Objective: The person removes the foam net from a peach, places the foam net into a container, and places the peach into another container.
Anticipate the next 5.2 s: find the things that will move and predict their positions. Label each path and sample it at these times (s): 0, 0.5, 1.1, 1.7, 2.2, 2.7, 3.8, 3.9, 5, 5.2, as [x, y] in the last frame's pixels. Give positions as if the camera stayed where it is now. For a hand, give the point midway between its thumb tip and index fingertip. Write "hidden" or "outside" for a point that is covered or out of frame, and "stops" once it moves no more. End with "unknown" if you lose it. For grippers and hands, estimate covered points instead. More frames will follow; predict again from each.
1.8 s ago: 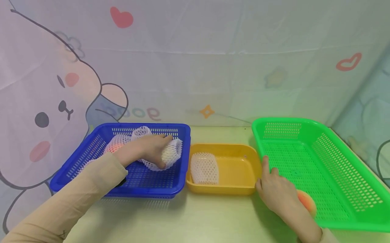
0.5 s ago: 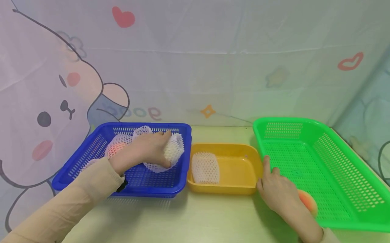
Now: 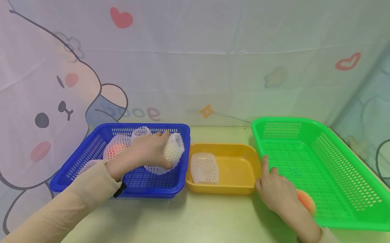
pale yellow peach with red blush: [169, 154] [170, 155] [172, 154] [174, 154] [180, 156] [185, 159] [190, 161] [190, 162] [200, 163] [200, 163]
white foam net sleeve: [169, 153] [170, 154] [172, 153] [174, 153] [180, 155] [185, 159] [190, 163] [191, 163] [200, 164] [200, 164]
left hand: [171, 146] [173, 150] [173, 147] [177, 150] [182, 154] [187, 160] [192, 160] [192, 161] [202, 162] [201, 162]

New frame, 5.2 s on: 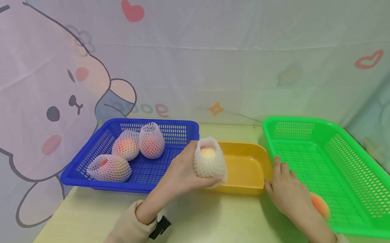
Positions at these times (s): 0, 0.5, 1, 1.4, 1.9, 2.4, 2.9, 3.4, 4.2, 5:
pale yellow peach with red blush: [209, 162] [211, 164] [215, 167] [220, 171] [222, 171] [222, 169] [223, 169] [226, 173] [230, 179] [231, 180]
white foam net sleeve: [209, 163] [211, 164] [216, 167] [221, 170] [224, 170] [223, 168] [225, 168] [228, 172] [231, 178] [232, 180]
left hand: [211, 161] [212, 163] [217, 165] [221, 165] [222, 161] [217, 157] [217, 155] [222, 159] [227, 166] [227, 166]
right hand: [265, 165] [258, 165] [247, 170] [242, 175] [237, 182] [237, 181] [238, 175] [233, 178] [231, 181] [232, 182]

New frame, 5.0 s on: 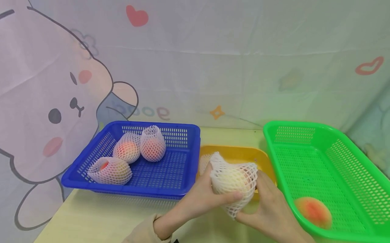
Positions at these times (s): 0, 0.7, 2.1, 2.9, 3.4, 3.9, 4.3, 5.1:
pale yellow peach with red blush: [232, 184] [236, 182] [243, 179] [246, 178] [247, 178] [248, 179] [250, 179] [259, 176]
white foam net sleeve: [233, 184] [231, 180] [231, 174] [231, 173] [231, 172] [229, 171] [226, 170] [223, 166]
left hand: [228, 170] [227, 168] [221, 162] [219, 159] [217, 157] [214, 155] [212, 155] [209, 152]
right hand: [233, 186] [235, 186] [243, 180] [244, 178] [245, 178] [245, 176] [244, 178] [253, 173]

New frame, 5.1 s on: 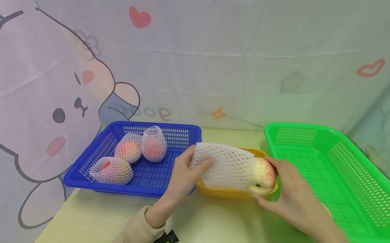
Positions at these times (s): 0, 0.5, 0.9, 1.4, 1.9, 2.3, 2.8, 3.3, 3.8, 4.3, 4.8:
pale yellow peach with red blush: [260, 177] [267, 173] [272, 169] [287, 167] [296, 169] [298, 171] [300, 176] [300, 177] [300, 180] stops
white foam net sleeve: [224, 167] [224, 166] [226, 160] [233, 163] [237, 165] [239, 162] [244, 164] [243, 162] [240, 162] [239, 167] [238, 172]
left hand: [210, 152] [211, 156] [212, 155] [219, 158] [223, 160] [228, 158] [236, 162] [239, 160] [238, 160] [244, 169] [250, 179]
right hand: [254, 174] [261, 171] [266, 169] [281, 166] [289, 171] [291, 172] [298, 179] [297, 179] stops

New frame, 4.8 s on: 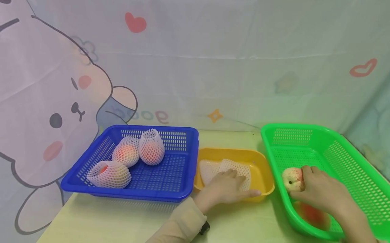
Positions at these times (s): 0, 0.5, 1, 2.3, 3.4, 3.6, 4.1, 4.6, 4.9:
left hand: [247, 180] [246, 178] [247, 176] [252, 174] [247, 167] [246, 165] [244, 162] stops
right hand: [292, 181] [285, 177] [283, 177] [276, 174] [268, 169] stops

